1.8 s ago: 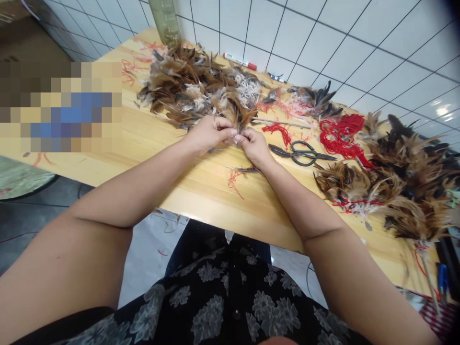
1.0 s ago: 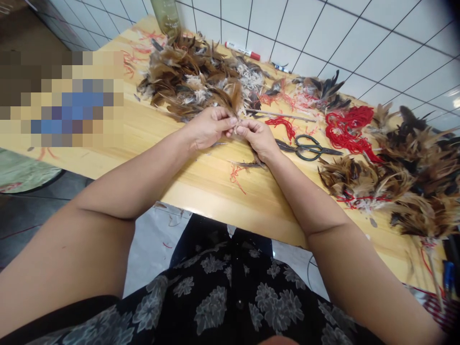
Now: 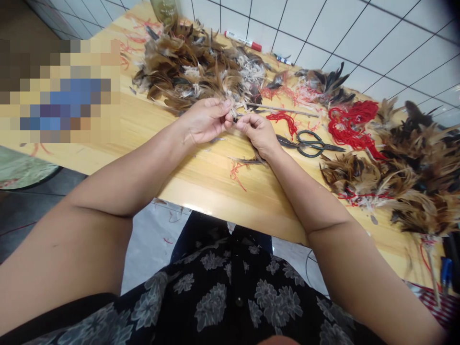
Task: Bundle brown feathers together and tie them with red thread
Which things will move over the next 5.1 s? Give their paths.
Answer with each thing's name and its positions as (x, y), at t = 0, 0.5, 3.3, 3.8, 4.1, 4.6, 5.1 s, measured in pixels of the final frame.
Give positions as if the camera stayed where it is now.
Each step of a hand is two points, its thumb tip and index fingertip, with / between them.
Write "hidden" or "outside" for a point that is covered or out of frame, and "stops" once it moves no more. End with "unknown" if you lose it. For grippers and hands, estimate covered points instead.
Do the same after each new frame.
brown feather bundle: (229, 93) (232, 94) (242, 95) (242, 96) (242, 96) (238, 99) hidden
left hand: (237, 101)/(228, 108) (247, 108)/(231, 116) (237, 123)/(226, 113) (217, 138)/(216, 140) (228, 120)/(226, 120) (231, 122)/(227, 123) (234, 101)/(220, 99)

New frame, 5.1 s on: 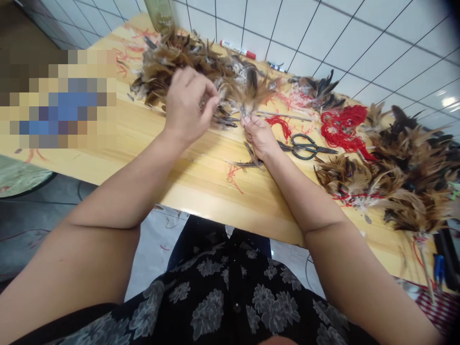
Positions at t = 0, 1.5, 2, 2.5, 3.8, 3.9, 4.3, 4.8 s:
brown feather bundle: hidden (241, 101) hidden hidden (271, 114) (273, 114) (284, 112) (285, 112)
left hand: (231, 106)/(217, 104) (240, 111)/(226, 118) (225, 122)/(222, 126) (232, 120)/(231, 125) (263, 128)/(260, 135) (264, 129)/(260, 136) (238, 102)/(231, 105) (231, 120)/(220, 120)

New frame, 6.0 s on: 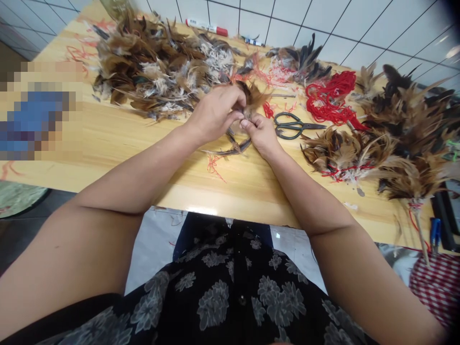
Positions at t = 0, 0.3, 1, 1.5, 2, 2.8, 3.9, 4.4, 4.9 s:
brown feather bundle: (252, 99) (263, 86) (254, 90) (249, 99) (254, 88) (242, 104) hidden (259, 83) (256, 84)
left hand: (241, 111)/(242, 110) (224, 115)/(225, 115) (237, 113)/(234, 113) (239, 115)/(236, 119) (242, 111)/(236, 112) (257, 121)/(236, 124) (238, 97)/(225, 93) (217, 82)/(207, 83) (181, 99)/(194, 104)

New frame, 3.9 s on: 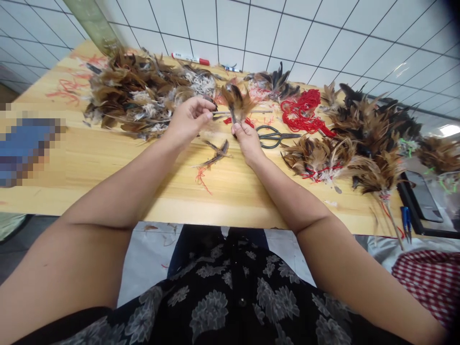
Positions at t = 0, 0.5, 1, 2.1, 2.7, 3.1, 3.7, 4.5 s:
brown feather bundle: hidden (239, 103) (237, 103) (237, 104) (237, 103) (236, 103) (229, 111) (227, 111)
left hand: (221, 115)/(210, 112) (202, 104)/(192, 104) (170, 119)/(182, 123) (197, 101)/(176, 101) (203, 123)/(194, 121) (207, 125)/(197, 122) (232, 126)/(213, 125) (231, 136)/(220, 129)

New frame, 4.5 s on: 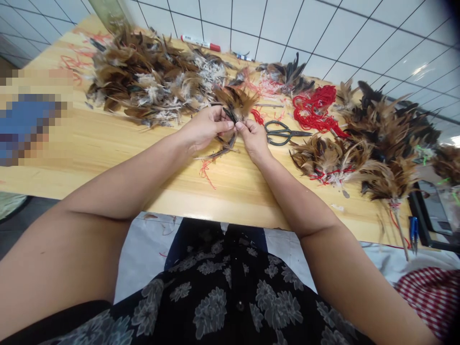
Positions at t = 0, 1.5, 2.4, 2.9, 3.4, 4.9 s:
brown feather bundle: (236, 103) (246, 96) hidden hidden hidden (252, 92)
left hand: (238, 129)/(227, 121) (229, 112)/(219, 112) (196, 97)/(194, 94) (210, 118)/(224, 119) (231, 111)/(218, 108) (235, 151)/(230, 150)
right hand: (225, 114)/(234, 132) (234, 108)/(239, 128) unknown

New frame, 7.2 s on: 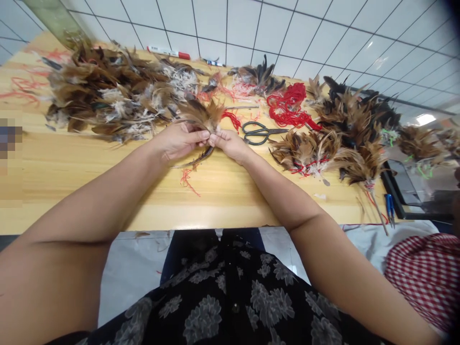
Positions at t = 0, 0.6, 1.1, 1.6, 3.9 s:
brown feather bundle: (206, 117) (198, 118) (210, 111) (274, 87) (227, 105)
left hand: (217, 136)/(206, 133) (217, 137)/(208, 137) (210, 129)/(200, 125) (217, 114)/(218, 109) (234, 120)/(229, 115)
right hand: (191, 132)/(211, 146) (193, 139)/(207, 148) (199, 120)/(211, 138) (272, 94)/(253, 112) (224, 113)/(234, 130)

